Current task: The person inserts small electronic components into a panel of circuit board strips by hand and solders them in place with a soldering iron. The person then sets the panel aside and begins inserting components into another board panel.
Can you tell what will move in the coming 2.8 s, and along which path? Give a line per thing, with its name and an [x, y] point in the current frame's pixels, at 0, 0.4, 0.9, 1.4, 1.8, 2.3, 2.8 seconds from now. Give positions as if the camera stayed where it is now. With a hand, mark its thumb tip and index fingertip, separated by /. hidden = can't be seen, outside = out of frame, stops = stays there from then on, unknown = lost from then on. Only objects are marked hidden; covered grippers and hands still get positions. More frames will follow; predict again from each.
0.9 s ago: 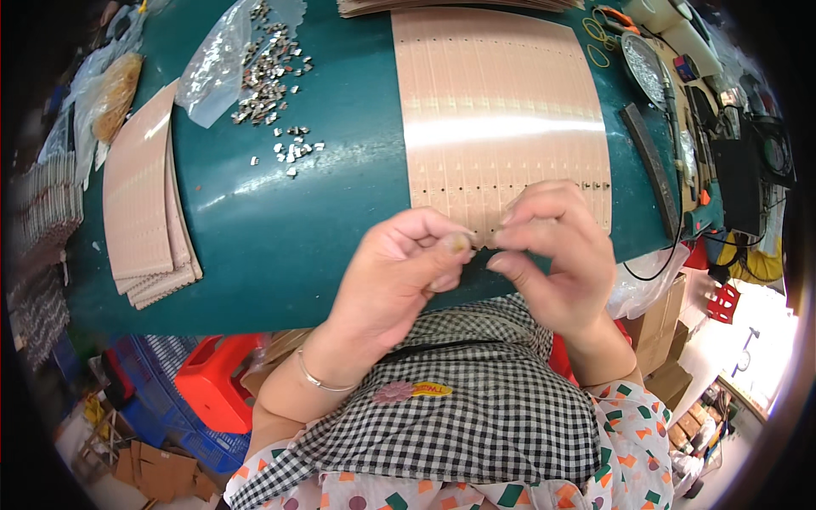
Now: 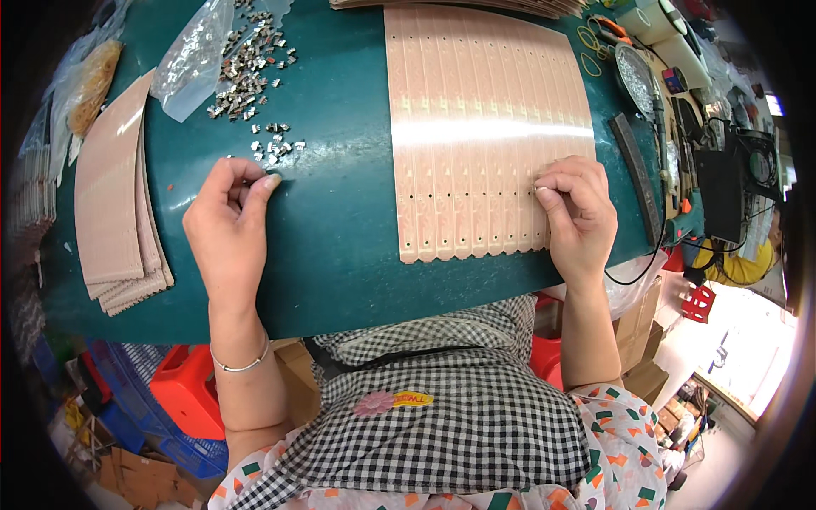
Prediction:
small silver metal component: [270, 167] [273, 169] [394, 242] [517, 219] [517, 194] stops
left hand: [266, 179]/[259, 175] [267, 177]/[260, 167] [384, 237]/[386, 224] [401, 233]/[400, 206] [236, 170]/[227, 156] [233, 170]/[224, 161] [229, 162]/[224, 159]
right hand: [537, 191]/[543, 186] [534, 195]/[539, 190] [528, 212]/[540, 192] [517, 216]/[528, 208] [525, 195]/[531, 190] stops

